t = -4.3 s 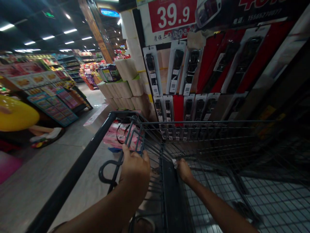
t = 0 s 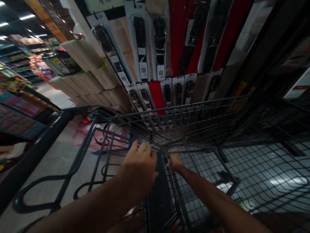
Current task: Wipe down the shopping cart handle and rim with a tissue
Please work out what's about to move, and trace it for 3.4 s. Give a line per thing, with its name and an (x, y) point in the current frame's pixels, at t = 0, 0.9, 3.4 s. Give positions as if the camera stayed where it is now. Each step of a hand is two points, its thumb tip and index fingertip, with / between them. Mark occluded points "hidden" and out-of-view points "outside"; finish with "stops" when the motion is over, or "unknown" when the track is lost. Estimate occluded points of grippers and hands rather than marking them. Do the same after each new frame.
crumpled white tissue: hidden (162, 160) (164, 168)
left hand: (154, 168)/(154, 155) (151, 152)/(149, 148) (153, 150)/(150, 147)

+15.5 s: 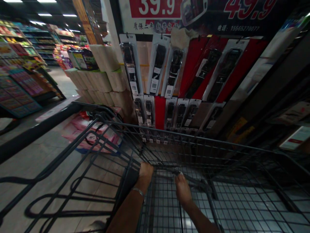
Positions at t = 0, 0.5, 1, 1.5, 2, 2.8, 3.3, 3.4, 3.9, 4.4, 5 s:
crumpled white tissue: (181, 173) (183, 171) (181, 180) (174, 173) (175, 182) (180, 178) (191, 171) (189, 173) (187, 175) (179, 178) (182, 175)
left hand: (153, 174)/(150, 170) (153, 174)/(150, 170) (149, 170)/(150, 172) (148, 170)/(149, 171) (151, 171)/(149, 171) (149, 170)/(149, 172) (154, 172)/(154, 170) (163, 177)/(164, 174) (176, 184)/(177, 180) (176, 187)/(178, 180) (177, 187)/(177, 180)
right hand: (182, 185)/(174, 180) (186, 177)/(181, 174) (184, 185)/(182, 183) (177, 175)/(172, 174) (179, 190)/(173, 188) (186, 178)/(183, 178) (194, 172)/(192, 172) (193, 172)/(191, 172) (189, 175)/(189, 174) (182, 180)/(177, 179) (184, 179)/(180, 178)

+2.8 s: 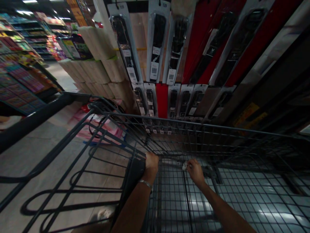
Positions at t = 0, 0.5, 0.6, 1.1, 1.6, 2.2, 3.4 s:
crumpled white tissue: (185, 166) (196, 159) (194, 161) (192, 162) (183, 166) (187, 163) (197, 158)
left hand: (153, 159)/(154, 161) (159, 161)/(159, 159) (168, 165)/(169, 163) (181, 171)/(182, 167) (181, 174)/(183, 167) (182, 174)/(182, 168) (180, 176)/(182, 167)
right hand: (191, 166)/(187, 165) (199, 160)/(196, 160) (199, 160)/(196, 160) (194, 163)/(194, 162) (187, 168)/(182, 167) (188, 166)/(185, 166) (197, 162)/(194, 162)

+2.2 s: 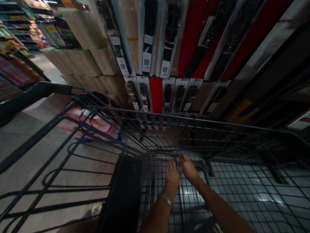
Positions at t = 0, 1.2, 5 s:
crumpled white tissue: (180, 159) (190, 153) (159, 177)
left hand: (174, 169)/(175, 163) (172, 171)/(175, 162) (155, 180)/(157, 177)
right hand: (181, 161)/(178, 161) (190, 157)/(187, 158) (164, 182)/(157, 183)

